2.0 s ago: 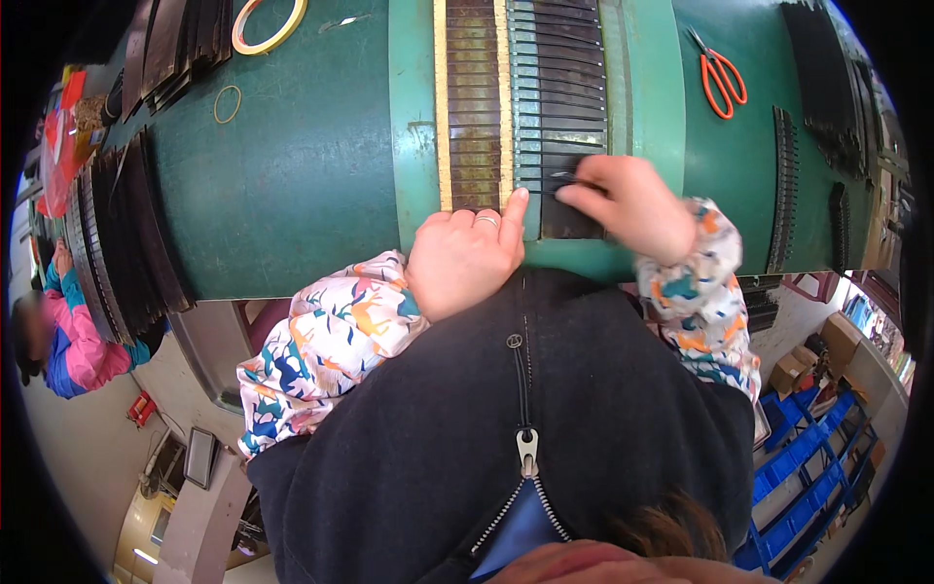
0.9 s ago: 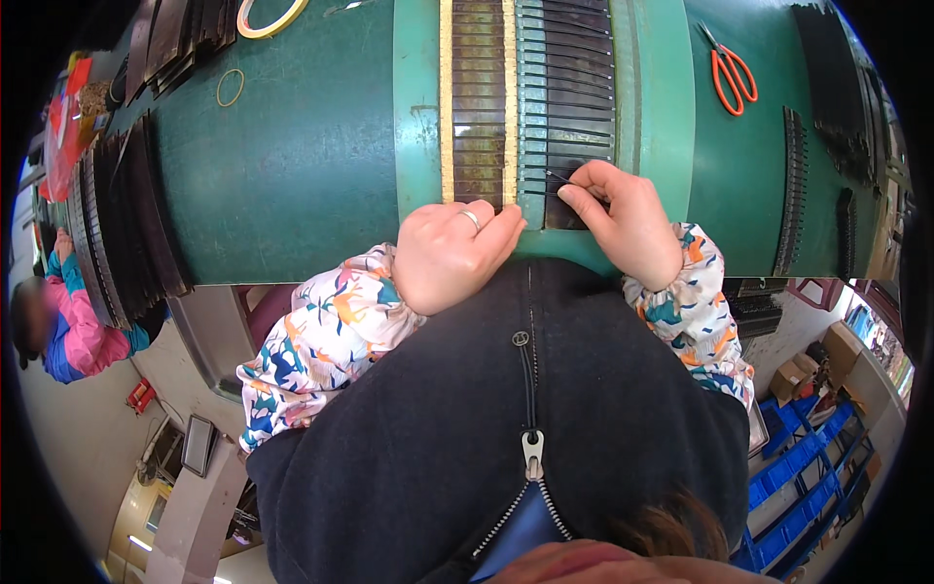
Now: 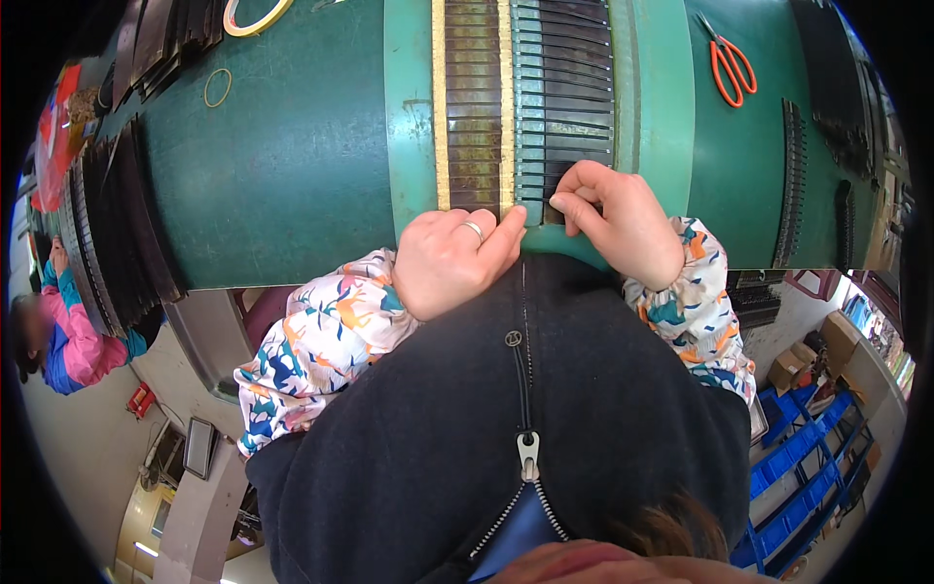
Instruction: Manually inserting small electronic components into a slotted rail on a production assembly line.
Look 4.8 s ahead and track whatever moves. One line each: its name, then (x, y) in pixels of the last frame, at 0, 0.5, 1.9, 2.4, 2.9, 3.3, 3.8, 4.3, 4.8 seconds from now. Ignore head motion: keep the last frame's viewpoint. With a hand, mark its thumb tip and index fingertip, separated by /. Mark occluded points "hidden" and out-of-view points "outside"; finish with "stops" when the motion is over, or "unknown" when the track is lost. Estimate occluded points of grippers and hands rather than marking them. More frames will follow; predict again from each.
green tape roll: hidden hidden hidden (588, 287) (578, 261) (574, 264) (575, 257) (574, 252) (578, 246)
thin black wire component: (552, 203) (571, 201) hidden hidden hidden hidden hidden hidden hidden
left hand: (505, 242)/(522, 214) (506, 234)/(527, 199) (386, 280)/(402, 257) (577, 348)/(635, 304) (571, 330)/(625, 280) (566, 331)/(621, 280) (573, 326)/(627, 275) (580, 320)/(628, 269) (583, 314)/(628, 269)
right hand: (559, 199)/(566, 204) (686, 194)/(687, 198) (413, 237)/(416, 226) outside outside outside (582, 12)/outside (582, 39)/(549, 13) (575, 69)/(550, 44)

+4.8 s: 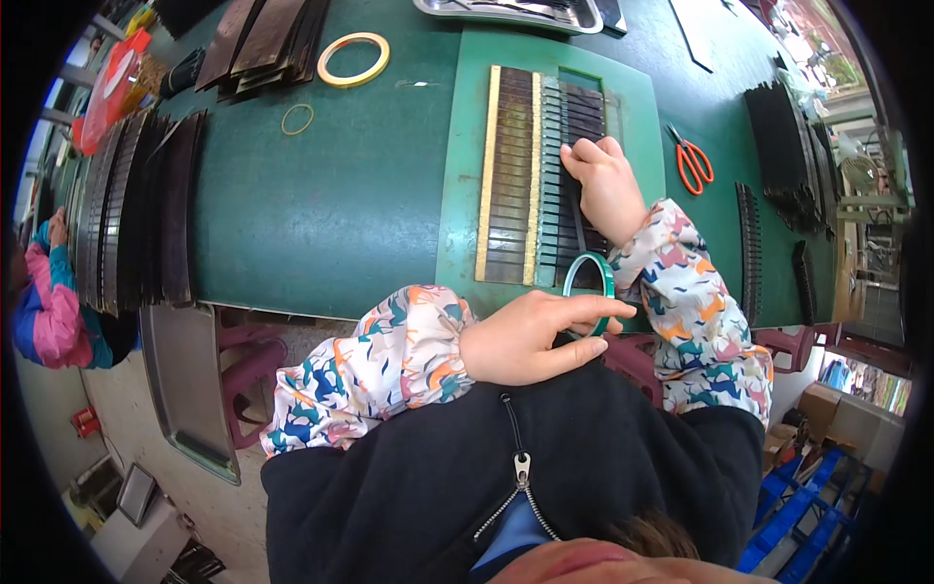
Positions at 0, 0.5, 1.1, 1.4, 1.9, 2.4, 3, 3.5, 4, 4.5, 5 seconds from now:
orange-handled scissors: (690, 161) (690, 161) (690, 161) (690, 161) (690, 161) (690, 161) (688, 160) (617, 268) (670, 247) stops
green tape roll: (588, 291) (582, 289) (576, 332) (578, 337) (578, 331) (580, 344) (546, 326) (531, 333) (555, 347) (626, 322) (613, 303)
left hand: (594, 346)/(627, 306) (595, 342)/(626, 301) (578, 408)/(609, 377) (584, 398)/(609, 373) (578, 384)/(603, 363) (575, 391)/(602, 367) (532, 286)/(553, 286) (507, 271)/(558, 299) (563, 298)/(579, 304) (621, 412)/(649, 348) (624, 396)/(645, 349)
right hand: (579, 171)/(562, 151) (583, 194)/(563, 172) (582, 217)/(562, 191) (573, 227)/(571, 214) (566, 250)/(568, 240) (566, 279)/(561, 255) (696, 165)/(695, 138) (617, 277)/(597, 257) (615, 293)/(609, 276) (606, 86)/(609, 87) (586, 87)/(594, 81)

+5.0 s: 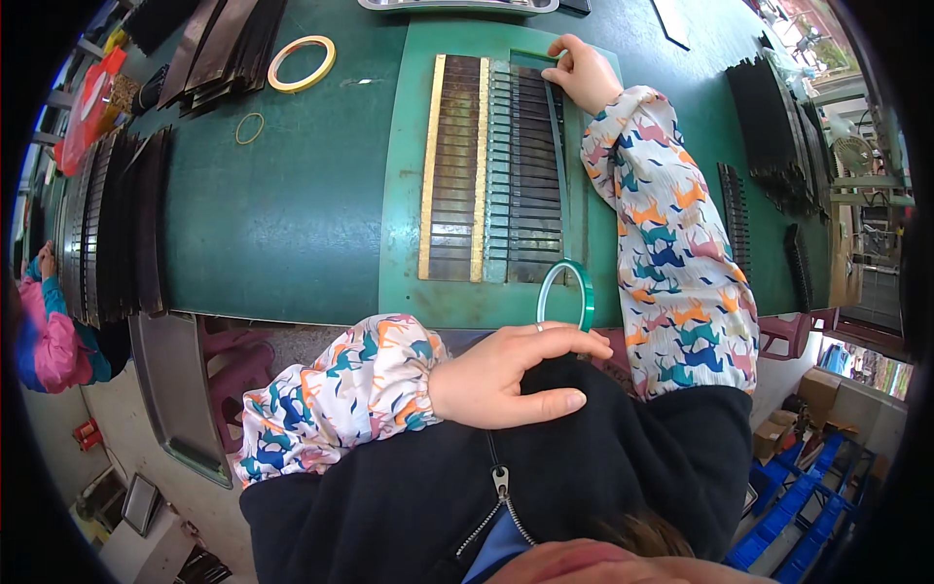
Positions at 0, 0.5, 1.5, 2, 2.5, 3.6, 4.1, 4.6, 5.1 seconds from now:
green tape roll: (565, 301) (564, 301) (564, 301) (569, 302) hidden (561, 285) (563, 356) (559, 350) (544, 343)
left hand: (578, 404)/(605, 352) (576, 399)/(602, 351) (587, 367)/(605, 341) (588, 367)/(607, 344) unknown
right hand: (547, 72)/(556, 66) (565, 104)/(546, 83) (561, 121)/(560, 118) (575, 142)/(560, 125) (573, 170)/(547, 145) (560, 219)/(551, 202) (555, 243)/(548, 224) (555, 269)/(549, 241) (558, 301)/(552, 263)

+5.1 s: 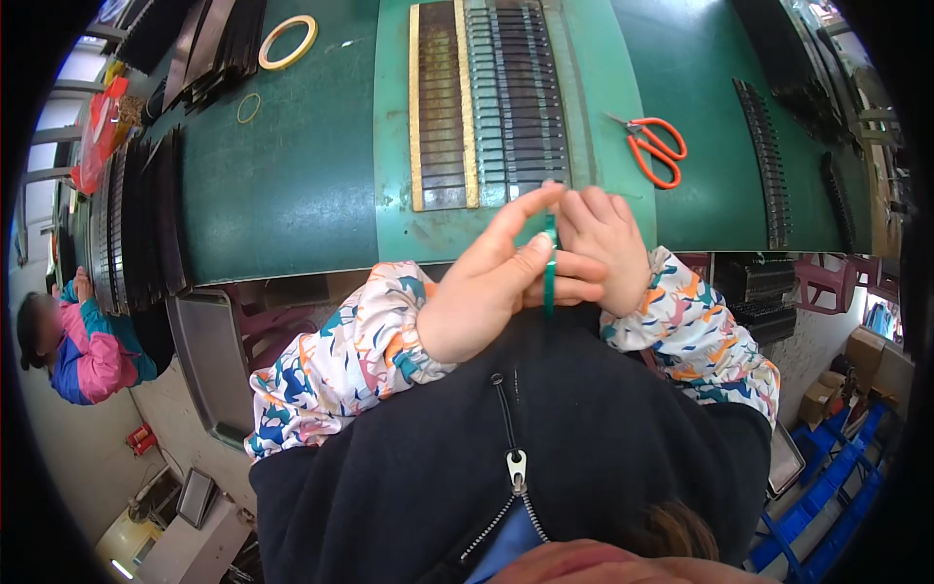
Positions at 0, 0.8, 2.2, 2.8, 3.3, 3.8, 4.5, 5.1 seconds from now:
orange-handled scissors: (651, 145) (587, 190) (678, 107) stops
green tape roll: (550, 266) (526, 279) (302, 291) (302, 291) (302, 291) (302, 291) hidden hidden
dark backing strip with rows of components: (528, 96) (528, 96) (641, 104) (790, 152) (761, 185) (769, 167) stops
brown backing strip: hidden hidden hidden hidden (112, 217) (290, 89) (529, 89) (529, 89)
left hand: (547, 242)/(582, 235) (495, 205)/(550, 222) (223, 215)/(221, 226) (141, 247)/(126, 253) (132, 233)/(126, 238) (255, 101)/(264, 104) (432, 45)/(436, 63) (444, 55)/(444, 67)
right hand: (572, 227)/(557, 185) (607, 205)/(580, 187) outside (813, 261)/(795, 244) (796, 258)/(787, 249) (681, 80)/(660, 61) (555, 82)/(550, 72) outside

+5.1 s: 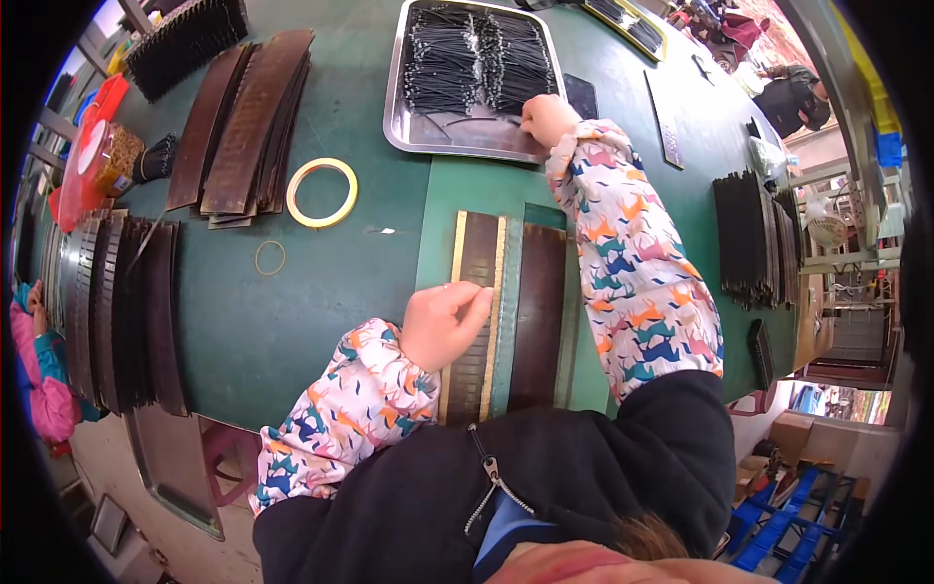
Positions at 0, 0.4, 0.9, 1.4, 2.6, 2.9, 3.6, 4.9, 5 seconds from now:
bunch of black wire components: hidden hidden (522, 115) (629, 246) (578, 275) (574, 237) (586, 234) (601, 253) (594, 260)
left hand: (487, 294)/(481, 299) (489, 297)/(481, 301) (492, 295)/(484, 301) (475, 288)/(471, 293) (529, 270)/(526, 271) (507, 282)/(512, 264) (500, 272)/(507, 244) (515, 283)/(516, 260) (525, 282)/(523, 260)
right hand: (525, 135)/(529, 125) (527, 119)/(524, 107) (517, 112)/(517, 104) (626, 233)/(614, 234) (559, 280)/(559, 283) (556, 241)/(562, 248) (574, 240)/(576, 245) (579, 258)/(571, 262) (576, 263)/(568, 266)

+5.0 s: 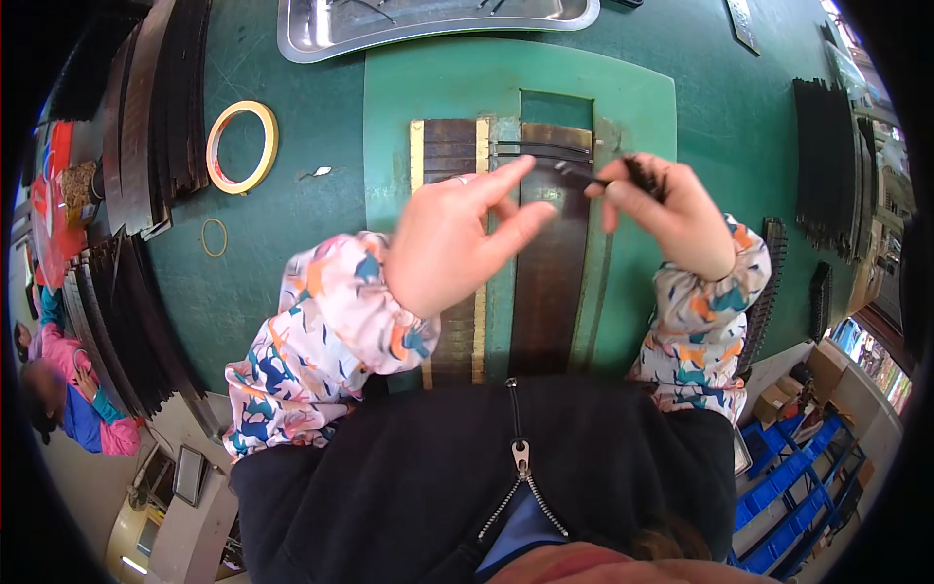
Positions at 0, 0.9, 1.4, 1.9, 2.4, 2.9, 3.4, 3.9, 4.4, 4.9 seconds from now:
bunch of black wire components: (639, 178) (624, 163) (618, 165) (602, 179) (662, 172) (596, 235) (592, 197) (638, 190) (574, 206) (618, 222)
left hand: (529, 210)/(527, 175) (490, 210)/(487, 196) (495, 213)/(503, 175) (498, 231)/(503, 203) (492, 228)/(505, 185) (524, 238)/(528, 239) (499, 245)/(504, 221) (494, 241)/(507, 201) (497, 257)/(505, 229) (494, 261)/(507, 230)
right hand: (611, 180)/(598, 183) (595, 161)/(603, 183) (592, 162)/(600, 184) (570, 187)/(579, 201) (625, 185)/(624, 187) (558, 244)/(560, 239) (565, 196)/(577, 196) (591, 194)/(601, 193) (545, 214)/(563, 223) (590, 221)/(593, 228)

